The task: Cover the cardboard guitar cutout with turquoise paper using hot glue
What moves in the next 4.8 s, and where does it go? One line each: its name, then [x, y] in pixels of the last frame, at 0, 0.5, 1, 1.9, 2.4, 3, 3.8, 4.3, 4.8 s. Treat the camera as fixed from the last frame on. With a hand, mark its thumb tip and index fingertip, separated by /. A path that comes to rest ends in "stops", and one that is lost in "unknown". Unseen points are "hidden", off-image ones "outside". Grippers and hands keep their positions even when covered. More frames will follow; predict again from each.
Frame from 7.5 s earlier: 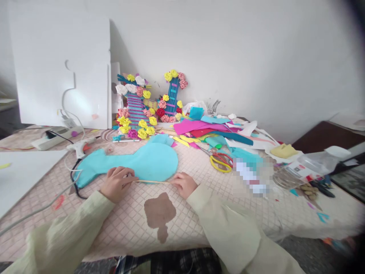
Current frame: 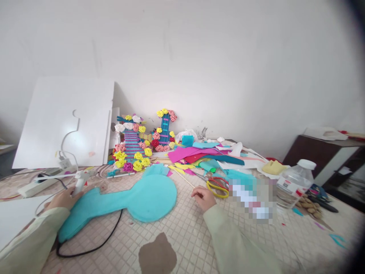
turquoise paper-covered guitar cutout: [134, 199] [134, 199] [134, 199] [182, 161] [166, 163] [165, 167] [159, 178] stops
left hand: [83, 187]/[77, 188] [84, 217]/[76, 205] [110, 219]/[112, 214] [172, 181]/[171, 179] [168, 168]/[168, 163] [153, 174]/[151, 168] [148, 183]/[145, 179] [148, 184]/[144, 180] [149, 184]/[147, 180]
right hand: [196, 196]/[192, 198] [180, 201]/[177, 189] [170, 188]/[171, 186] [196, 185]/[200, 176] [197, 202]/[191, 200] [209, 176]/[202, 175] [190, 186]/[189, 166] [190, 184]/[192, 167] [199, 178]/[189, 166]

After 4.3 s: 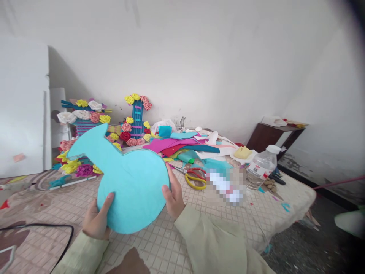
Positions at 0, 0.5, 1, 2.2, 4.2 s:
white hot glue gun: outside outside outside outside [122, 151]
right hand: [164, 186]/[167, 164] [175, 177]/[165, 162] [174, 176]/[166, 162] [166, 189]/[164, 165] [73, 156]/[76, 163]

